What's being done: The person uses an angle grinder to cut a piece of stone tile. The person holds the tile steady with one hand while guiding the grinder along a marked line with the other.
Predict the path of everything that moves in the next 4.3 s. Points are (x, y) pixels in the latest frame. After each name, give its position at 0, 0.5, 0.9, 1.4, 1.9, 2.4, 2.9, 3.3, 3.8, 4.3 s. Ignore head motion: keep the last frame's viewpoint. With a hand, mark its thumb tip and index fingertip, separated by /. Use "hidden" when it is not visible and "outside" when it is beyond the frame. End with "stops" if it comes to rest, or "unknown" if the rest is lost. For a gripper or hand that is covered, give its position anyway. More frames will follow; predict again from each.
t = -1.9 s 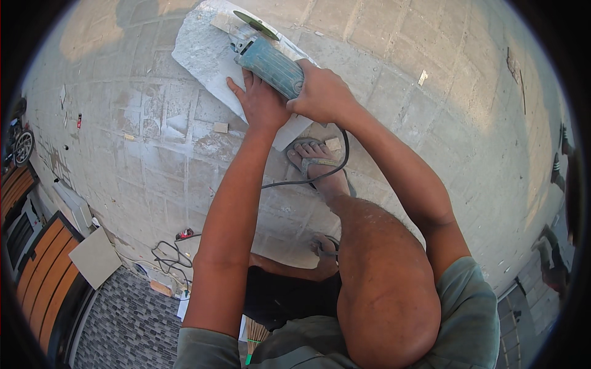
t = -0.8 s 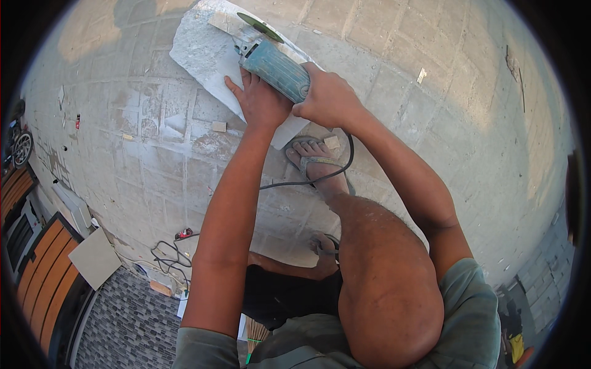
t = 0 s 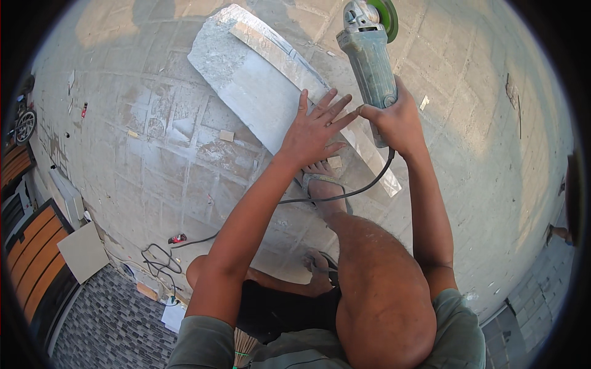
teal angle grinder with green disc: (371, 66) (377, 71) (367, 72) (330, 62) (257, 41) (252, 35) (251, 38) (252, 39) (253, 41) (255, 43)
long narrow beige tile strip: (314, 89) (301, 76) (294, 71) (286, 54) (223, 2) stops
left hand: (345, 144)/(355, 112) (330, 130)/(346, 114) (306, 101)/(296, 65) (308, 91)/(275, 51) (288, 94)/(273, 59) (292, 93)/(278, 68) (291, 96)/(278, 66) (293, 95)/(278, 62) (289, 93)/(278, 61) (290, 91)/(278, 60)
right hand: (362, 110)/(379, 82) (369, 117)/(384, 93) (359, 118)/(373, 89) (331, 105)/(348, 75) (274, 84)/(292, 55) (260, 72)/(278, 53) (266, 74)/(282, 56) (269, 75)/(283, 54) (269, 77)/(284, 55) (273, 80)/(287, 57)

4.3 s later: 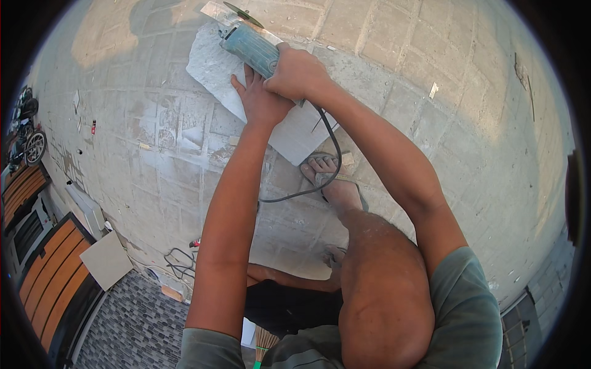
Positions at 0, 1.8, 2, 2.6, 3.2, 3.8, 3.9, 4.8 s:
teal angle grinder with green disc: (249, 48) (256, 52) (257, 53) (262, 57) (266, 60) (270, 61) (270, 62) (275, 64)
long narrow beige tile strip: (213, 11) (214, 13) (214, 13) (216, 14) (218, 15) (221, 15) stops

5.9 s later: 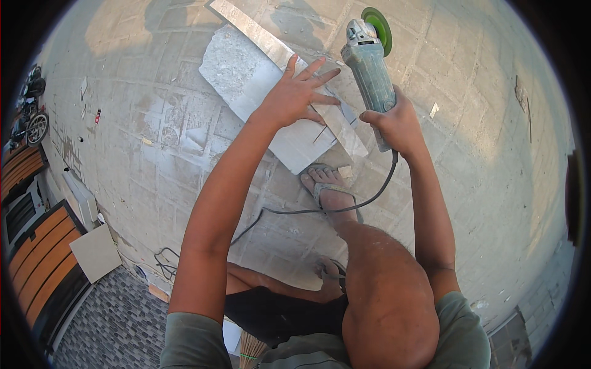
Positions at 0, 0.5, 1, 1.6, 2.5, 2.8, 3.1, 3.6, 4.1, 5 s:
teal angle grinder with green disc: (371, 74) (363, 75) (352, 69) (251, 49) (246, 48) (245, 50) (247, 50) (249, 52) (249, 53) (253, 56)
long narrow beige tile strip: (288, 59) (287, 62) (253, 35) (214, 11) (212, 11) (211, 11) (212, 11) (213, 12) stops
left hand: (322, 123)/(338, 104) (311, 101)/(303, 71) unknown
right hand: (366, 115)/(381, 94) (359, 117)/(378, 92) (350, 110)/(369, 82) (268, 86)/(284, 62) (260, 84)/(279, 64) (261, 84)/(280, 65) (263, 84)/(281, 65) (264, 87)/(283, 66) (268, 89)/(284, 67) (274, 90)/(287, 69)

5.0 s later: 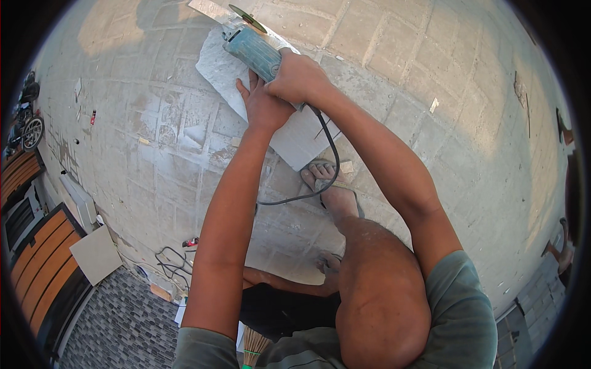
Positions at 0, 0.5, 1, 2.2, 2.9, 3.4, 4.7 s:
teal angle grinder with green disc: (251, 52) (253, 52) (252, 53) (253, 54) (257, 57) (259, 57) (265, 61)
right hand: (273, 87)/(286, 64) (275, 89)/(288, 66) (274, 88)/(286, 66) (276, 90)/(287, 69) (279, 93)/(291, 70) (280, 96)/(294, 71) (287, 102)/(299, 74)

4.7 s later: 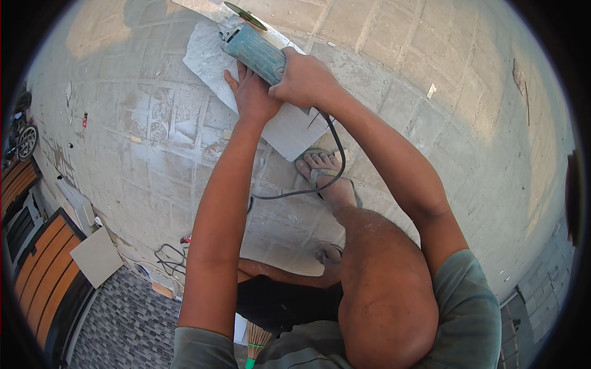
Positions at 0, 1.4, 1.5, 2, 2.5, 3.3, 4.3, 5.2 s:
teal angle grinder with green disc: (254, 51) (257, 54) (258, 54) (261, 56) (263, 59) (267, 61) (297, 58) (384, 61)
long narrow beige tile strip: (206, 8) hidden hidden (210, 10) (211, 11) (214, 12) (242, 27) (246, 28)
right hand: (277, 91)/(290, 62) (279, 95)/(292, 64) (281, 95)/(293, 64) (283, 98)/(296, 68) (286, 100)/(299, 73) (290, 104)/(303, 73) (309, 107)/(324, 75) (377, 97)/(384, 79)

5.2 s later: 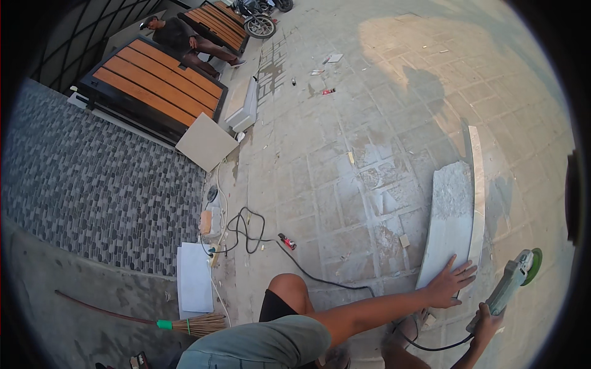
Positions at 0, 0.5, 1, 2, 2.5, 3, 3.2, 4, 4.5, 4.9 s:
teal angle grinder with green disc: (506, 288) (501, 277) (496, 276) (478, 220) (475, 219) (475, 219) (475, 219) (475, 220) stops
long narrow beige tile strip: (478, 198) (475, 195) (482, 211) (485, 159) (484, 160) (485, 162) stops
left hand: (458, 306)/(474, 279) (463, 274)/(472, 254) (466, 269)/(475, 229) (453, 256)/(465, 238) stops
right hand: (485, 304)/(495, 298) (478, 293)/(491, 289) (474, 296)/(491, 290) (462, 250)/(479, 244) (460, 249)/(476, 242) (461, 248)/(476, 242) (462, 247)/(475, 242) (461, 249)/(475, 243) (460, 252)/(474, 246) (460, 255)/(473, 250)

